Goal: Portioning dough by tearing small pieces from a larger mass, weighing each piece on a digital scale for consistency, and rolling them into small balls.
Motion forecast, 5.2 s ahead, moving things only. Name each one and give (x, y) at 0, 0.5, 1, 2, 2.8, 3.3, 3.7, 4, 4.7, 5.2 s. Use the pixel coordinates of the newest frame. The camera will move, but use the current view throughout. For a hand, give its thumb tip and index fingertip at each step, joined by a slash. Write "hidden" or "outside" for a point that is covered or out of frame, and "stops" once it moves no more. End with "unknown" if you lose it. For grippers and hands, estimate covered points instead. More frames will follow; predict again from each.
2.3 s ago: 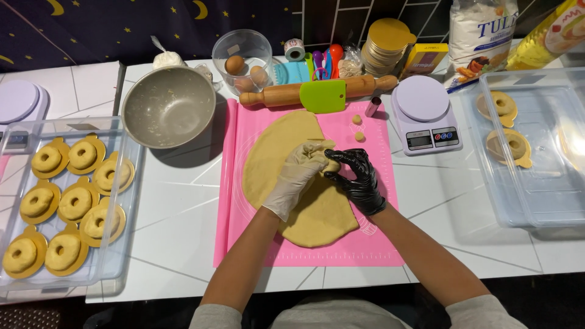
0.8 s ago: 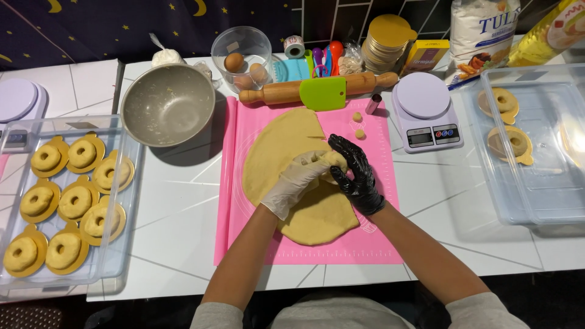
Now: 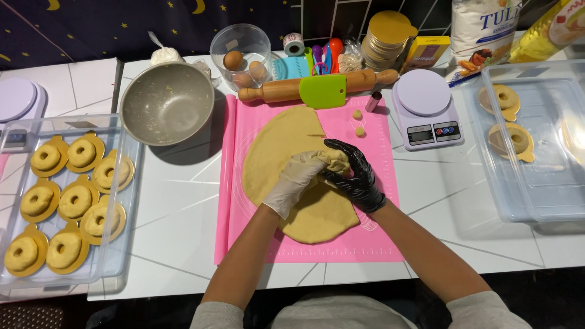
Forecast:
small piece of yellow dough: (336, 162) (337, 160) (332, 161) (303, 161) (289, 160) (290, 154) (294, 154) (288, 157) (290, 155) (297, 145)
left hand: (332, 153)/(333, 161) (331, 151)/(331, 155) (292, 133)/(327, 143) (293, 134)/(314, 139) (274, 135)/(297, 149) (280, 131)/(291, 138) (293, 135)/(311, 138) (278, 130)/(285, 149) (281, 133)/(298, 144) (285, 134)/(304, 126)
right hand: (320, 171)/(330, 144) (333, 160)/(331, 144) (318, 166)/(327, 140) (319, 168)/(327, 144) (350, 149)/(333, 152) (348, 147)/(331, 153) stops

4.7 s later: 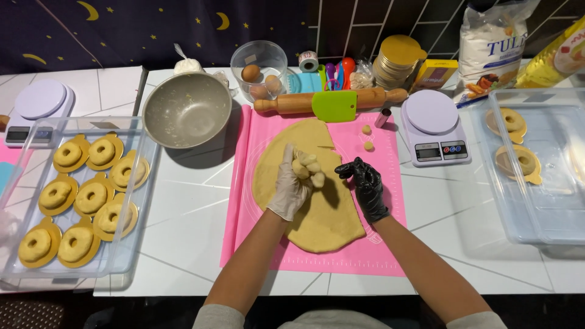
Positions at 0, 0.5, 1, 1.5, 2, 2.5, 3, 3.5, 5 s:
small piece of yellow dough: (300, 168) (307, 158) (304, 167) (307, 156) (308, 159) (306, 160) (306, 161) (305, 161) (344, 176)
left hand: (292, 146)/(308, 157) (296, 148)/(315, 141) (300, 144)/(316, 153) (295, 145)/(311, 140) (287, 145)/(322, 147) (293, 144)/(330, 149) (294, 146)/(324, 158) (292, 145)/(317, 142) (333, 159)/(339, 159)
right hand: (354, 163)/(340, 172) (353, 165)/(340, 172) (353, 165)/(340, 173) (353, 163)/(339, 171) (353, 164)/(340, 173) (351, 164)/(337, 174) (351, 163)/(338, 172) (351, 166)/(339, 175) (334, 175)/(342, 160)

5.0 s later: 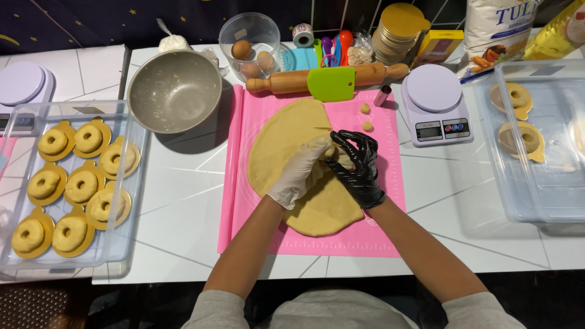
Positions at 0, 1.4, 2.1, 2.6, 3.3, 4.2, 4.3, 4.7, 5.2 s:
small piece of yellow dough: (342, 155) (364, 128) (352, 134) (359, 141) (354, 132) (345, 129) (339, 132) (312, 137) (310, 128)
left hand: (330, 138)/(336, 138) (302, 117)/(332, 122) (299, 113)/(322, 114) (283, 113)/(327, 113) (290, 114)/(318, 108) (309, 116)/(327, 116) (315, 116)/(331, 125) (312, 112)/(319, 124) (298, 113)/(320, 115)
right hand: (331, 154)/(339, 139) (366, 121)/(354, 115) (353, 119)/(344, 113) (361, 113)/(360, 132) (356, 118)/(341, 118) (330, 137)/(342, 116) (327, 139)/(341, 118) (338, 130)/(342, 111) (349, 125)/(345, 115)

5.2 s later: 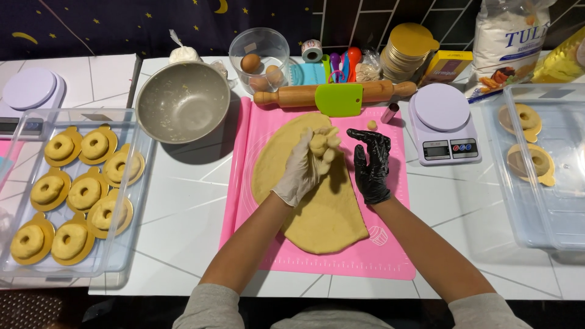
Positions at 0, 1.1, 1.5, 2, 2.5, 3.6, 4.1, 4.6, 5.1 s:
small piece of yellow dough: (318, 144) (319, 149) (319, 150) (325, 163) (311, 161) stops
left hand: (307, 128)/(329, 131) (314, 128)/(336, 138) (309, 128)/(326, 142) (312, 127)/(333, 139) (298, 129)/(335, 134) (293, 132)/(334, 130) (294, 132)/(335, 130) (294, 134)/(333, 130) (289, 131)/(332, 130)
right hand: (358, 144)/(354, 133) (354, 142)/(365, 131) (351, 147)/(347, 139) (320, 170)/(323, 147) (308, 191)/(309, 161) (318, 185)/(314, 155) (316, 185)/(313, 156) (310, 194)/(307, 169) (313, 196)/(308, 166)

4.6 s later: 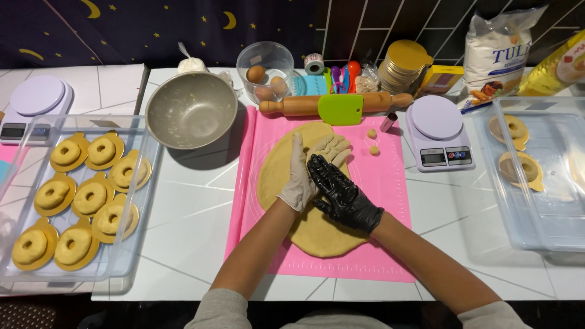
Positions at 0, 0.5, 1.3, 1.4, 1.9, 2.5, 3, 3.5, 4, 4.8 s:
small piece of yellow dough: (314, 166) (314, 163) (326, 168) (324, 168) (344, 158) (342, 153) (345, 157) (340, 157) (339, 155) (344, 157)
left hand: (299, 140)/(336, 137) (293, 138)/(335, 137) (306, 127)/(346, 143) (308, 129)/(340, 145) (352, 159)/(349, 156) (351, 150)/(344, 146) (342, 152)/(339, 150) (333, 146)/(331, 147) (335, 142)/(332, 145) (341, 151)/(337, 147)
right hand: (315, 198)/(311, 173) (317, 200)/(312, 171) (331, 160)/(332, 141) (321, 173)/(323, 149) (352, 146)/(356, 143) (354, 144)/(354, 146) (354, 146)/(355, 148) (350, 146)/(350, 146) (342, 149)/(345, 145) (353, 145)/(353, 147)

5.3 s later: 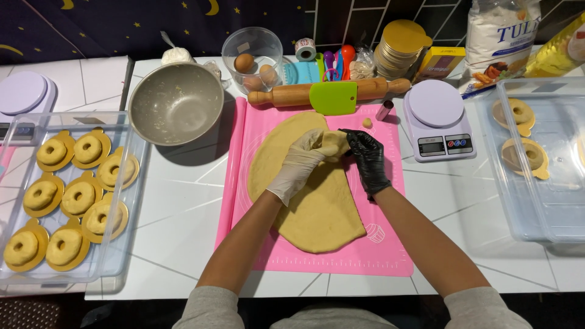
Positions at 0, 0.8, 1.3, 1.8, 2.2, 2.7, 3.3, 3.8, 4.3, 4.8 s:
left hand: (342, 147)/(334, 136) (344, 145)/(339, 136) (339, 146)/(334, 139) (338, 149)/(334, 149) (342, 149)/(338, 148) (332, 140)/(330, 140) (339, 141)/(331, 134) (335, 143)/(329, 140) (336, 144)/(331, 131) (331, 139)/(325, 136)
right hand: (348, 137)/(348, 134) (337, 142)/(341, 130) (336, 140)/(338, 134) (331, 143)/(334, 143) (339, 140)/(339, 139) (338, 136)/(340, 136) (332, 144)/(337, 139) (341, 140)/(342, 139) (336, 142)/(340, 137) (333, 142)/(336, 138)

